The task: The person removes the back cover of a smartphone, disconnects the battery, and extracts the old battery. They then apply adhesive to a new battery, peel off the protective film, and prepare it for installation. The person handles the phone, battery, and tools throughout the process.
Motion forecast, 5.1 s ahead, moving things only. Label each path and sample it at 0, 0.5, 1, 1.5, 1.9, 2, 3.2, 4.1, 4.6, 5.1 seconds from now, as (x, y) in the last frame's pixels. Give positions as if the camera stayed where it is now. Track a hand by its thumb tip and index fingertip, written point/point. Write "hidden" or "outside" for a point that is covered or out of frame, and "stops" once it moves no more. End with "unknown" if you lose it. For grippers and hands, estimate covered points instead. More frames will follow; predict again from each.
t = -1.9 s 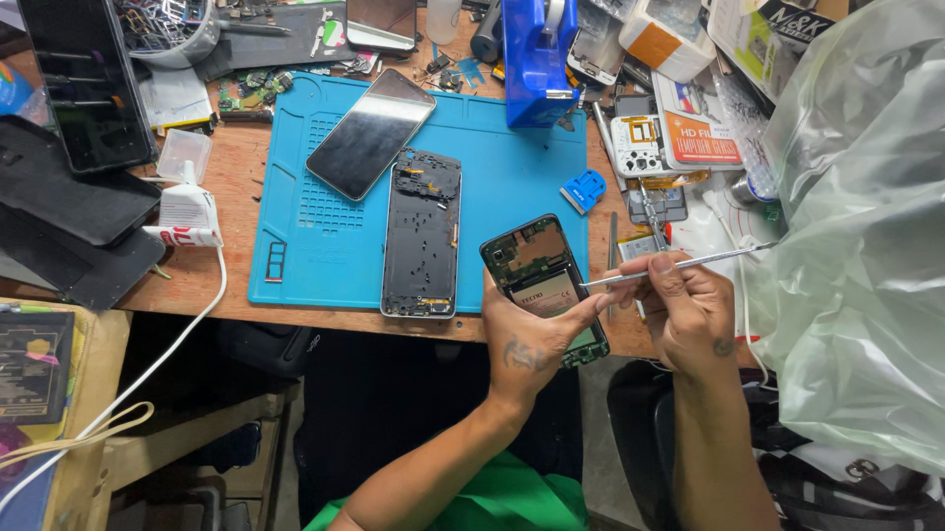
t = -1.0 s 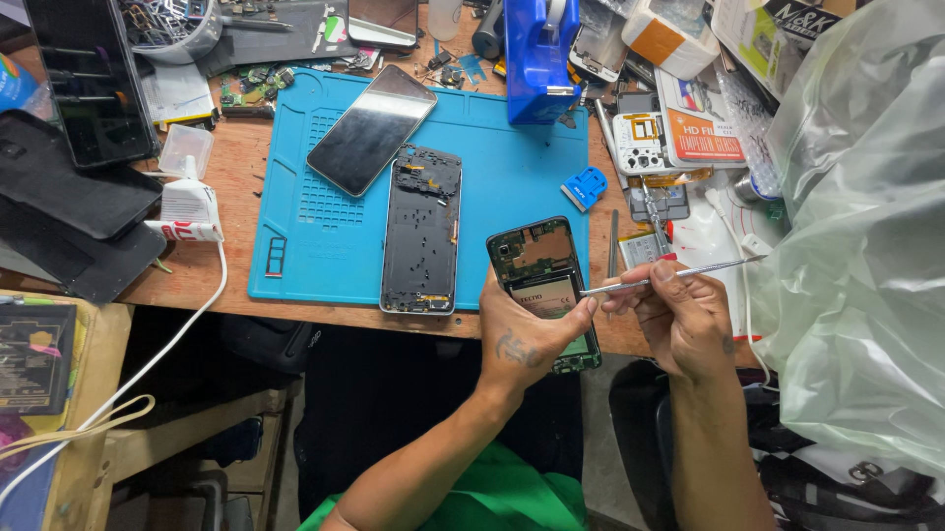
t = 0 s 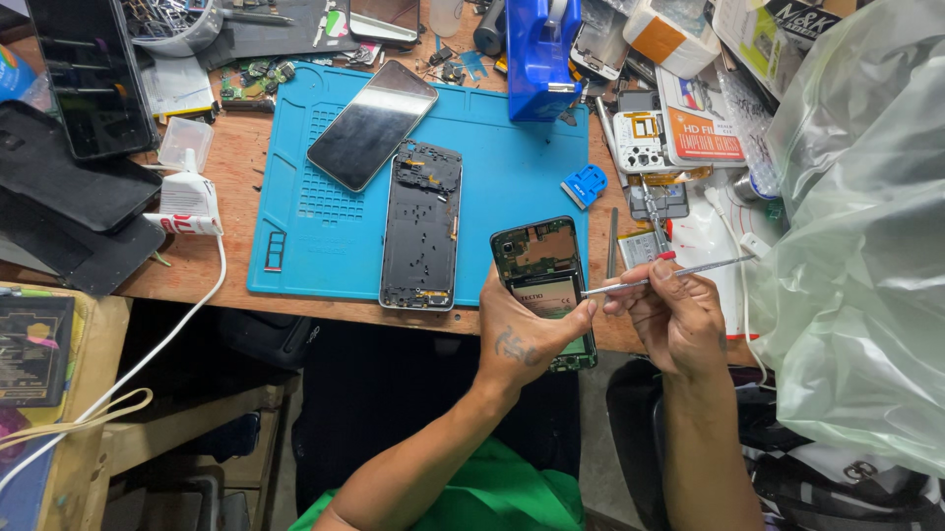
opened smartphone with exposed circuit board: (543, 294) (562, 289) (573, 296) (551, 291) (554, 290) (556, 290) (563, 287) (540, 282) (539, 271) (537, 271)
flat silver phone battery: (548, 307) (565, 300) (577, 308) (549, 302) (552, 301) (552, 301) (559, 294) (535, 290) (535, 282) (529, 282)
thin metal pry tool: (672, 274) (713, 302) (705, 329) (675, 336) (672, 336) (669, 326) (684, 310) (593, 261) (579, 253) (579, 253)
left hand: (595, 300)/(563, 265) (617, 297)/(547, 252) (621, 327)/(529, 230) (594, 316)/(514, 213) (594, 313)/(528, 218) (595, 313)/(533, 221) (600, 308)/(544, 220) (577, 310)/(536, 217) (580, 287)/(515, 212) (569, 295)/(527, 216)
right hand: (667, 267)/(630, 277) (690, 288)/(659, 285) (695, 311)/(662, 296) (648, 315)/(626, 306) (648, 318)/(624, 308) (651, 311)/(625, 303) (668, 299)/(643, 293) (581, 273)/(594, 255) (582, 292)/(566, 288) (578, 293)/(569, 287)

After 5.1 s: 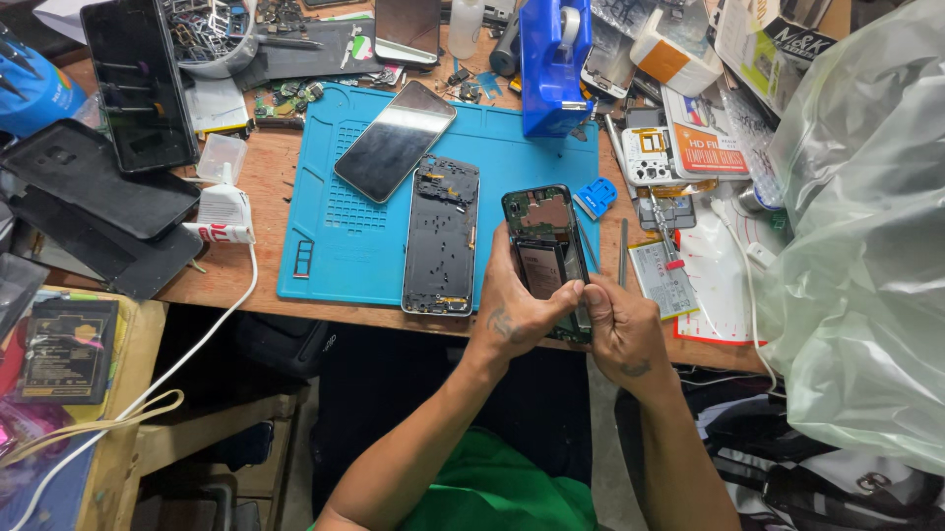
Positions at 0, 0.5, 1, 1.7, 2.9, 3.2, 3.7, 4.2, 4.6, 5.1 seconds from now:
opened smartphone with exposed circuit board: (549, 267) (550, 267) (582, 255) (600, 250) (609, 235) (566, 260) (574, 242) (541, 239) stops
flat silver phone battery: (542, 276) (540, 276) (545, 291) (542, 267) (494, 308) (479, 291) (460, 297) (466, 291) (488, 298) (453, 294)
left hand: (580, 286)/(539, 215) (573, 294)/(541, 214) (548, 284)/(548, 216) (542, 252)/(550, 260) (490, 304)/(499, 309) (463, 283)/(486, 280) (444, 300)/(456, 278) (442, 304)/(460, 275) (461, 307)/(481, 284) (429, 293)/(441, 268)
right hand: (588, 287)/(579, 283) (586, 289)/(582, 295) (626, 268)/(614, 280) (609, 274)/(609, 261) (612, 251)/(618, 241) (578, 269)/(597, 236) (606, 243)/(610, 219) (574, 245)/(582, 222) (499, 308)/(510, 289) (534, 282)/(576, 232)

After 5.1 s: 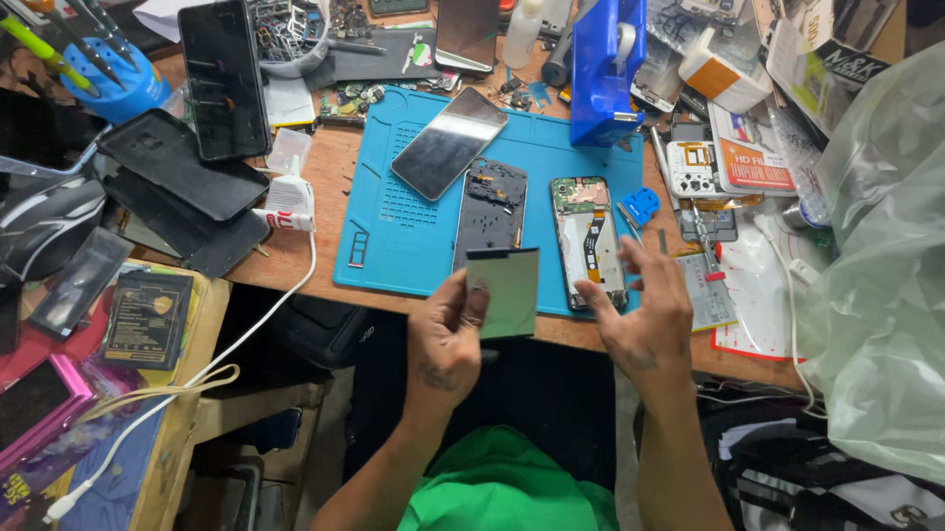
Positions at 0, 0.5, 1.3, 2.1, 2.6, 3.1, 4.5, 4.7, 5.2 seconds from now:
opened smartphone with exposed circuit board: (588, 243) (595, 219) (608, 217) stops
flat silver phone battery: (502, 292) (516, 315) (591, 292) (584, 286) (570, 287) stops
thin metal pry tool: (635, 233) (662, 253) (688, 272) (673, 262) (680, 294) stops
lime green handled craft knife: (47, 55) (47, 55) (47, 55) (47, 55) (47, 55) (34, 25) (638, 302) (656, 318) (669, 270)
left hand: (481, 289)/(492, 266) (505, 311)/(496, 269) (600, 323)/(580, 251) (559, 346)/(586, 293) (345, 150)/(336, 133) (72, 51)/(20, 29) (624, 317)/(616, 295) (616, 344)/(604, 317) (586, 356)/(592, 328)
right hand: (580, 286)/(625, 240) (592, 264)/(625, 217) (681, 299)/(692, 282) (654, 298)/(667, 279) (585, 327)/(588, 303) (562, 321)/(574, 300) (645, 337)/(626, 291) (652, 323)/(645, 301) (638, 278)/(653, 259)

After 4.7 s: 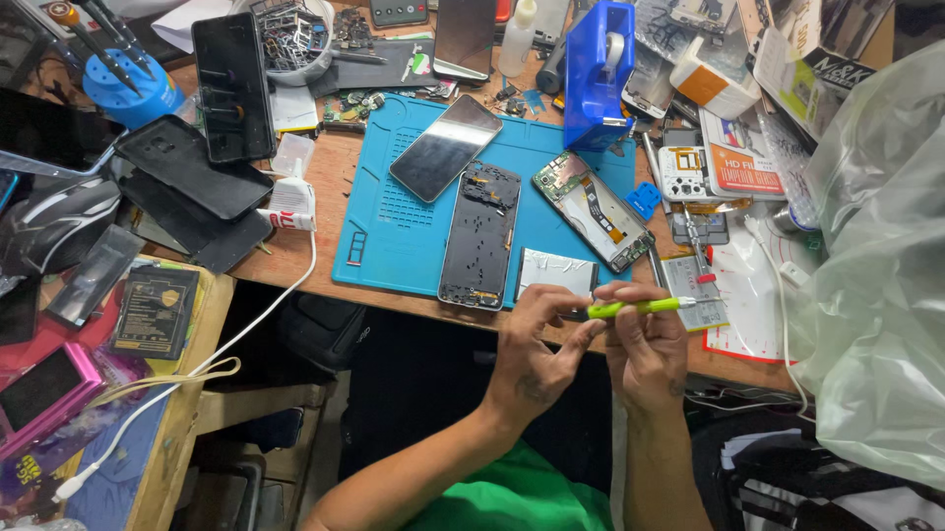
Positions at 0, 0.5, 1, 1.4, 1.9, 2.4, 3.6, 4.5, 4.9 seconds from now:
lime green handled craft knife: (635, 307) (649, 262) (634, 267) (615, 269) (611, 257) (610, 258) (616, 259) (624, 263) (623, 262)
left hand: (595, 332)/(583, 305) (568, 345)/(573, 317) (575, 345)/(578, 295) (578, 342)/(574, 291) (577, 341)/(574, 292) (577, 341)/(576, 290) (575, 352)/(584, 298) stops
right hand: (630, 312)/(625, 291) (618, 269)/(632, 250) (599, 271)/(609, 257) (591, 275)/(602, 264) (587, 265)/(595, 255) (588, 265)/(604, 254) (590, 267)/(608, 248) stops

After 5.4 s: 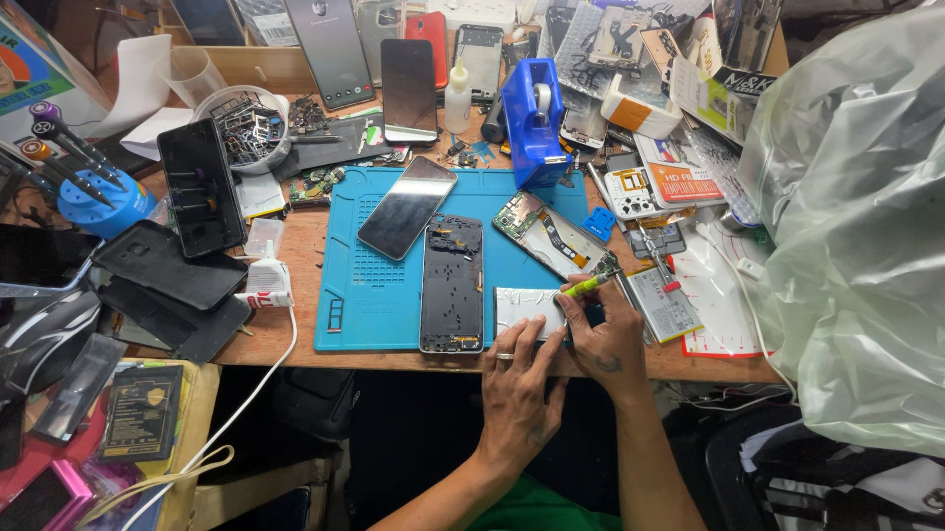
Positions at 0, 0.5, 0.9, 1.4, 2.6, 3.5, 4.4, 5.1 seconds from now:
lime green handled craft knife: (585, 285) (584, 284) (585, 285) (579, 286) (557, 288) (555, 297) (529, 294) (514, 282)
left hand: (562, 382)/(558, 329) (560, 382)/(557, 329) (562, 381)/(557, 329) (556, 384)/(555, 328) (547, 370)/(543, 322) stops
right hand: (561, 296)/(571, 277) (561, 295)/(571, 277) (559, 297)/(571, 279) (557, 295)/(566, 277) (540, 299)/(545, 287) (539, 307)/(543, 297) (521, 302)/(520, 292) (503, 296)/(506, 284)

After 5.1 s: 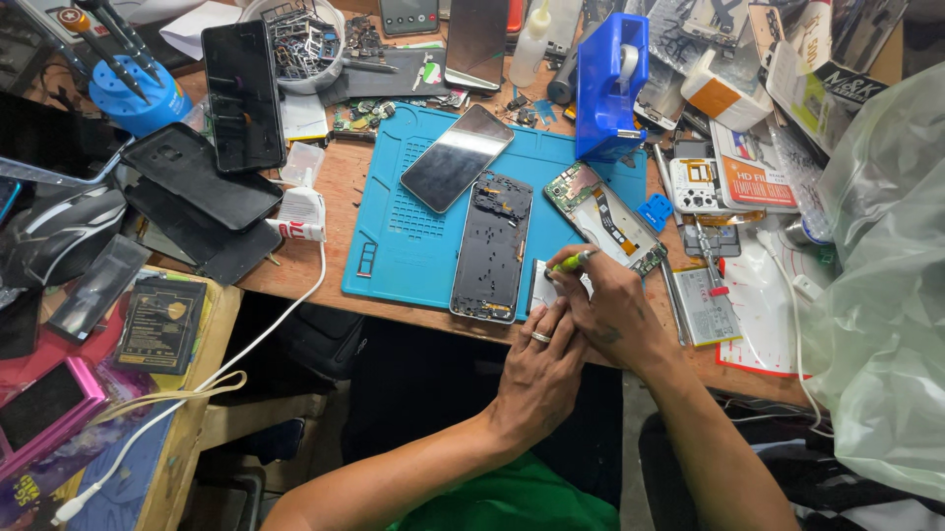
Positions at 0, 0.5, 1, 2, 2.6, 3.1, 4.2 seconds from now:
lime green handled craft knife: (570, 261) (566, 258) (561, 250) (592, 261) (581, 270) (580, 260) (574, 258)
right hand: (555, 273)/(560, 261) (553, 270)/(555, 256) (551, 263)/(550, 251) (577, 275)/(580, 255) (563, 281)/(570, 267) (564, 272)/(572, 265) (555, 274)/(565, 264)

